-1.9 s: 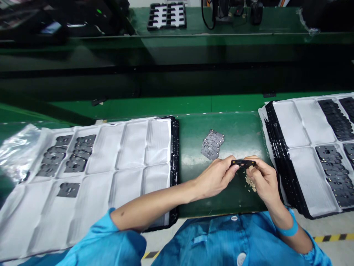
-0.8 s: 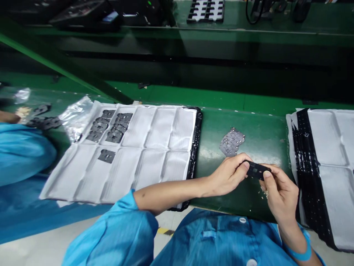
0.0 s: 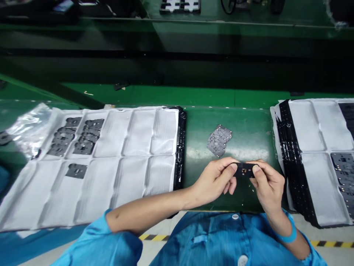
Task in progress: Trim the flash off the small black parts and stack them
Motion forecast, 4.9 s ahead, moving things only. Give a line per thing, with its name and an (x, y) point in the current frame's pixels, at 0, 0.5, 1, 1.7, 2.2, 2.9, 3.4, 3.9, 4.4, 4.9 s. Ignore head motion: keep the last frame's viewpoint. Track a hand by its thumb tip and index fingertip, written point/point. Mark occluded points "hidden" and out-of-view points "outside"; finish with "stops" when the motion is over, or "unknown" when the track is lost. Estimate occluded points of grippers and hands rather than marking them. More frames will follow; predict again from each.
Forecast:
small black plastic plate: (244, 170) (245, 172) (246, 173) (256, 169) (331, 133) (333, 145) stops
left hand: (241, 164)/(243, 173) (241, 167)/(246, 176) (242, 169)/(243, 177) (254, 164)/(242, 161) (339, 129)/(341, 127) (327, 141)/(334, 142) (320, 138)/(322, 140) (320, 141)/(317, 146) (324, 133)/(325, 137) (324, 141)/(316, 146)
right hand: (253, 165)/(244, 168) (253, 167)/(244, 169) (253, 168)/(244, 169) (262, 171)/(252, 169) (247, 184)/(240, 182) (247, 184)/(239, 180) (244, 183)/(236, 182) (244, 187)/(238, 183) (243, 189)/(235, 185) (243, 189)/(235, 185)

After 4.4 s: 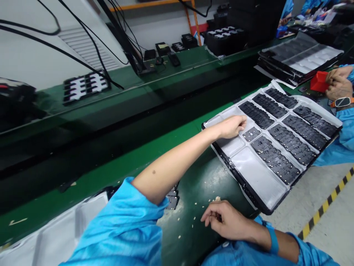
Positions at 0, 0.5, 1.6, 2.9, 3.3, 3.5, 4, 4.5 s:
stack of black plastic plates: (173, 197) (173, 197) (173, 197) (169, 194) (180, 207) (187, 198) (218, 188) (233, 177)
left hand: (241, 130)/(243, 133) (246, 134)/(245, 141) (220, 175)/(229, 182) (168, 206)/(170, 187) (178, 212)/(185, 205) (187, 199)/(189, 183) (211, 184)/(206, 181) (225, 169)/(221, 175)
right hand: (212, 223)/(201, 226) (212, 223)/(201, 227) (210, 228)/(199, 232) (193, 208)/(187, 206) (165, 220)/(169, 205) (178, 206)/(177, 203) (215, 189)/(207, 182) (230, 182)/(220, 178)

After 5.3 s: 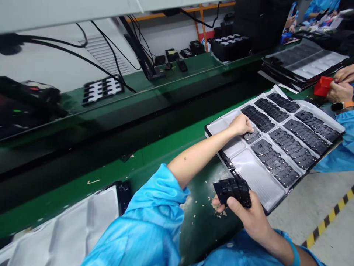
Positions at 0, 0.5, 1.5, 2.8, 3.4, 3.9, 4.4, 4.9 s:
stack of black plastic plates: (233, 191) (239, 187) (244, 184) (242, 180) (241, 177) (249, 169) (240, 174) (238, 176)
small black plastic plate: hidden hidden hidden hidden hidden (239, 148) (241, 126) (243, 128)
left hand: (253, 132)/(249, 131) (250, 127)/(245, 131) (247, 133)/(245, 131) (244, 133)/(243, 127) (248, 130)/(241, 129) (248, 152)/(242, 150) (242, 125)/(239, 123) (241, 124)/(240, 123)
right hand: (227, 197)/(218, 194) (233, 190)/(229, 192) (238, 183)/(234, 187) (241, 175)/(237, 177) (244, 172)/(241, 170) (253, 163)/(249, 160) (246, 169)/(243, 170) (243, 172)/(239, 172)

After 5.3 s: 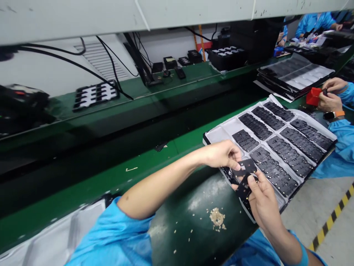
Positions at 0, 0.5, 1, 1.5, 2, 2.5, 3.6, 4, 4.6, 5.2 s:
stack of black plastic plates: (246, 186) (242, 192) (241, 194) (257, 175) (236, 128) (236, 131) hidden hidden hidden hidden
small black plastic plate: (244, 167) (238, 132) (239, 133) hidden hidden hidden hidden hidden hidden hidden
black plastic plate with yellow dots: hidden hidden hidden hidden hidden hidden (182, 132) (191, 194) (188, 212) (193, 210)
left hand: (242, 171)/(239, 166) (237, 132)/(234, 130) (235, 134)/(235, 128) (256, 179)/(250, 176) (237, 129)/(232, 128) (231, 125)/(229, 122) (186, 135)/(185, 134) (185, 196)/(186, 203) (180, 224)/(177, 233) (185, 223)/(179, 230)
right hand: (249, 173)/(247, 166) (244, 179)/(239, 173) (243, 179)/(237, 175) (265, 167)/(263, 157) (243, 184)/(241, 170) (239, 194)/(234, 182) (206, 222)/(197, 227) (201, 199)/(202, 182) (191, 206)/(187, 206) (196, 203)/(192, 208)

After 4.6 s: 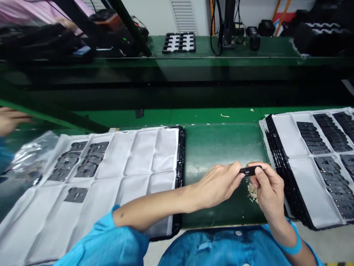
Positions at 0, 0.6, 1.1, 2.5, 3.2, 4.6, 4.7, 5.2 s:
black plastic plate with yellow dots: (250, 171) (252, 171) (255, 171) (250, 172) (248, 170) (244, 170) stops
left hand: (241, 175)/(236, 180) (243, 176)/(238, 179) (245, 176)/(242, 179) (239, 168)/(236, 176) (237, 164)/(233, 174) (235, 164)/(231, 174) stops
right hand: (256, 168)/(248, 166) (256, 168)/(248, 170) (259, 168)/(250, 171) (253, 174)/(246, 172) (252, 174)/(245, 172) (249, 173)/(243, 174) stops

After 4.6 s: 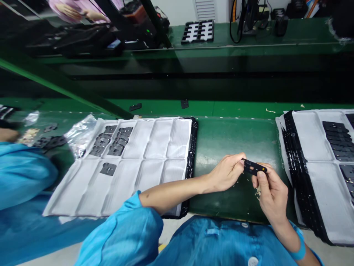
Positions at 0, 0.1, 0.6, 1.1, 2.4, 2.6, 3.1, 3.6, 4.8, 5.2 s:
black plastic plate with yellow dots: (254, 168) (255, 168) (253, 168) (252, 168) (254, 165) (248, 163) (245, 154) (249, 161) (248, 172) (249, 172)
left hand: (244, 161)/(240, 170) (243, 162)/(240, 170) (244, 161)/(239, 170) (243, 160)/(238, 170) (236, 165)/(238, 170) (245, 164)/(241, 169) (243, 157)/(237, 167) (246, 161)/(242, 169) (240, 171)/(240, 183) (240, 167)/(238, 182)
right hand: (259, 172)/(252, 172) (259, 172)/(252, 172) (258, 172)/(251, 171) (257, 172)/(250, 170) (260, 169)/(253, 170) (259, 170)/(251, 168) (265, 174)/(257, 165) (263, 169)/(259, 156) (256, 168)/(252, 167) (256, 171)/(252, 168)

